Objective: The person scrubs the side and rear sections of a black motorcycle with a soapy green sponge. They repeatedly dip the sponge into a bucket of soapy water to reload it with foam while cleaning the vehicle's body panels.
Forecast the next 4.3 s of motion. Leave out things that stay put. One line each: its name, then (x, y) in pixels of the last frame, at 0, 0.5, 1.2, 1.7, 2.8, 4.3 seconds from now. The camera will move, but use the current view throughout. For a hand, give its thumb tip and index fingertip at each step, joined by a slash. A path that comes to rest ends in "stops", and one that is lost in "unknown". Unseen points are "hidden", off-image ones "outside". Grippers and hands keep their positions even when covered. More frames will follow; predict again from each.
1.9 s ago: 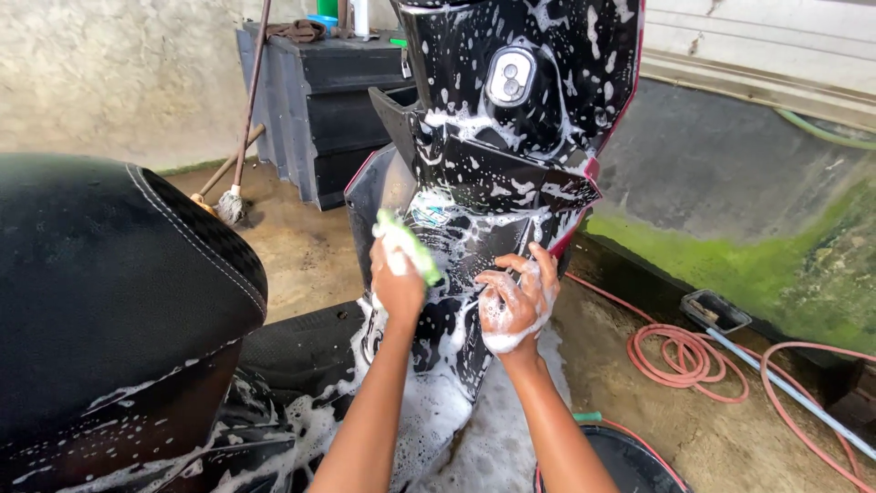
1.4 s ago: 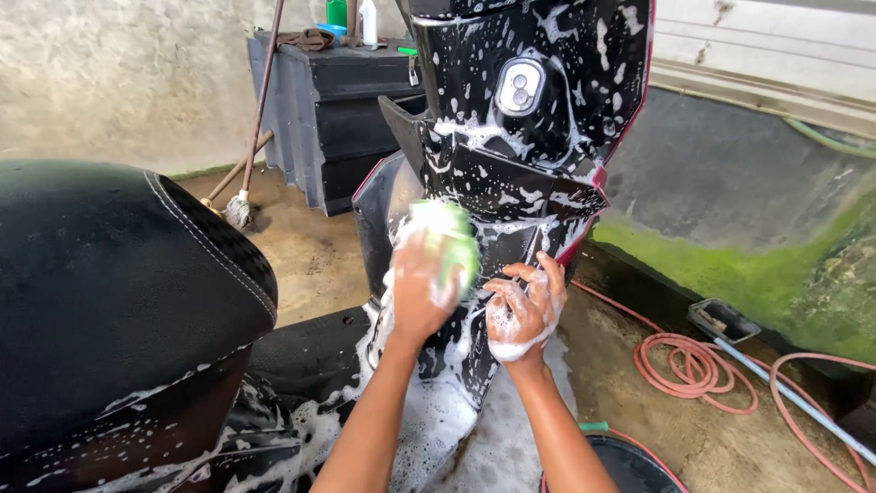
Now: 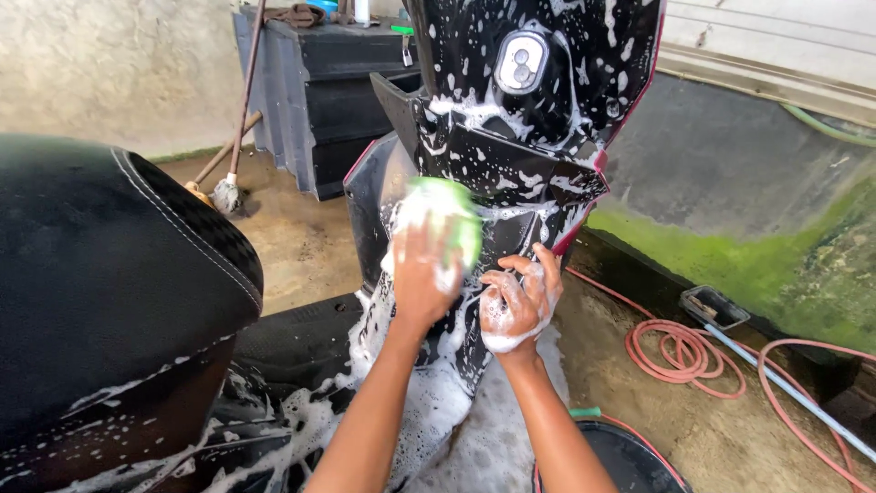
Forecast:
soapy green sponge cloth: (441, 219) (483, 230) (528, 249) (522, 259) (477, 244) (476, 233)
left hand: (459, 257)/(445, 218) (507, 265)/(490, 227) (513, 293)/(540, 248) (506, 293)/(528, 254) (492, 281)/(488, 256) (494, 278)/(489, 251)
right hand: (497, 277)/(479, 280) (524, 274)/(557, 228) (549, 268)/(554, 225) (566, 281)/(554, 225) (554, 289)/(543, 224) (561, 270)/(547, 225)

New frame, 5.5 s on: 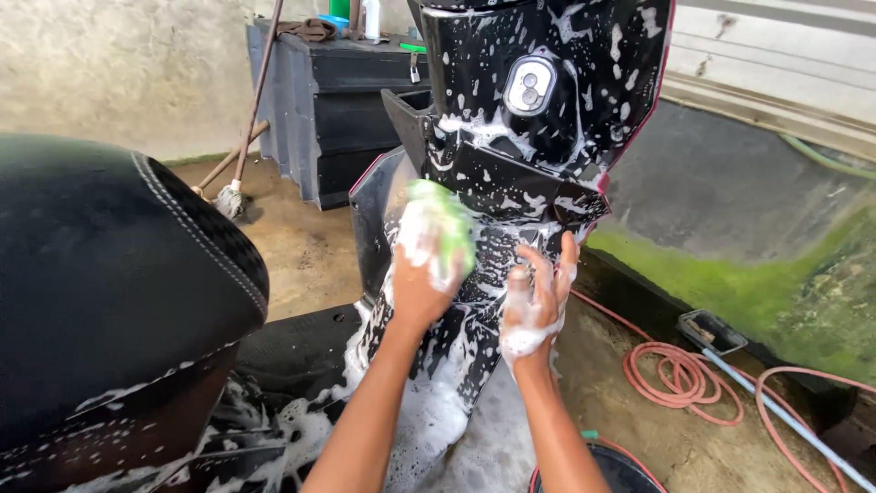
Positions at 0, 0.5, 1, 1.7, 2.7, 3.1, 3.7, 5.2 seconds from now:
soapy green sponge cloth: (438, 225) (453, 238) (446, 252) (441, 244) (424, 244) (418, 236) (413, 235) (489, 291)
left hand: (453, 244)/(440, 214) (462, 280)/(460, 243) (464, 287)/(449, 260) (452, 277)/(458, 259) (431, 252)/(421, 229) (432, 244)/(405, 225) (424, 247)/(401, 227) (505, 336)/(496, 299)
right hand: (517, 288)/(520, 248) (528, 262)/(513, 252) (530, 270)/(512, 263) (525, 280)/(516, 288) (522, 282)/(513, 285) (522, 278)/(512, 281) (519, 279)/(511, 278) (557, 279)/(545, 242)

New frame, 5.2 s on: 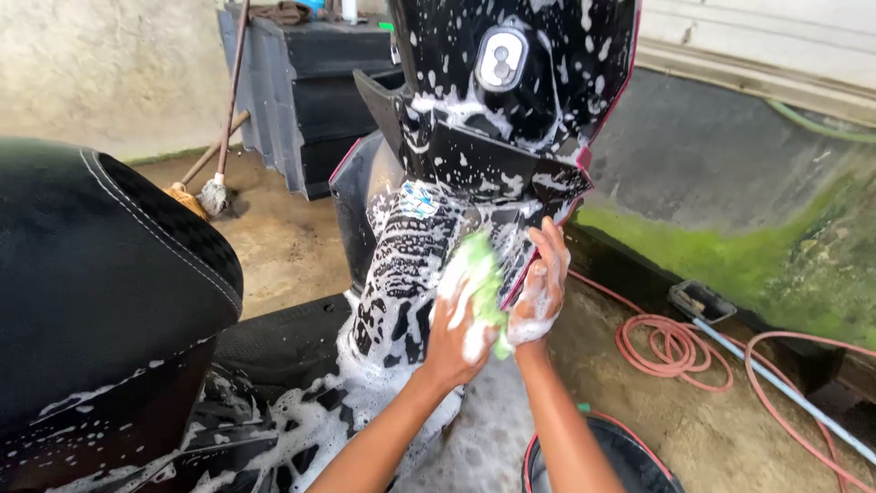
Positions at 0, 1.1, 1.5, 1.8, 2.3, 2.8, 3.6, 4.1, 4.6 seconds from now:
soapy green sponge cloth: (476, 281) (460, 302) (494, 269) (478, 269) (539, 247) (445, 248) (420, 212) (373, 267) (365, 274)
left hand: (495, 325)/(484, 288) (483, 348)/(468, 317) (499, 312)/(489, 273) (488, 310)/(482, 271) (539, 284)/(540, 229) (454, 278)/(452, 236) (455, 247)/(432, 203) (396, 278)/(366, 265) (383, 291)/(365, 275)
right hand: (544, 265)/(531, 228) (545, 260)/(529, 230) (540, 258)/(533, 230) (545, 257)/(537, 227) (539, 257)/(540, 233) (529, 258)/(526, 230) stops

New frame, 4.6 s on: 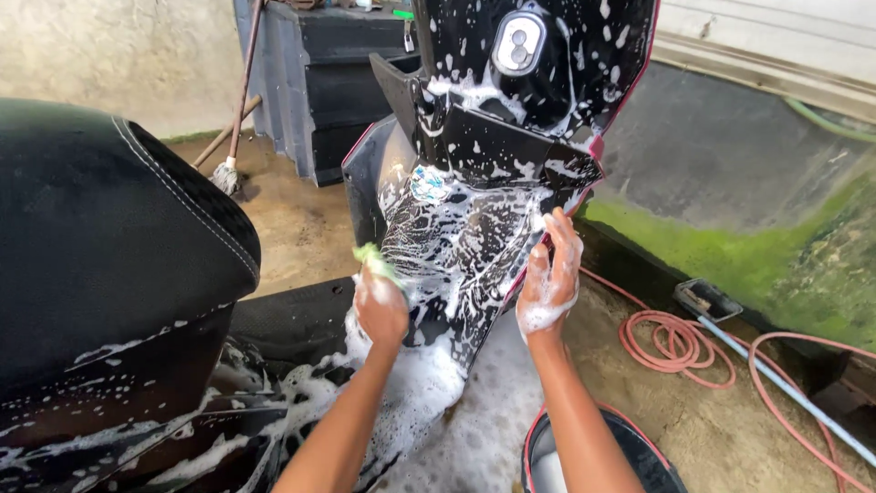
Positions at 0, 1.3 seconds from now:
soapy green sponge cloth: (375, 264) (446, 232)
left hand: (392, 282)/(374, 266) (467, 270)/(463, 231)

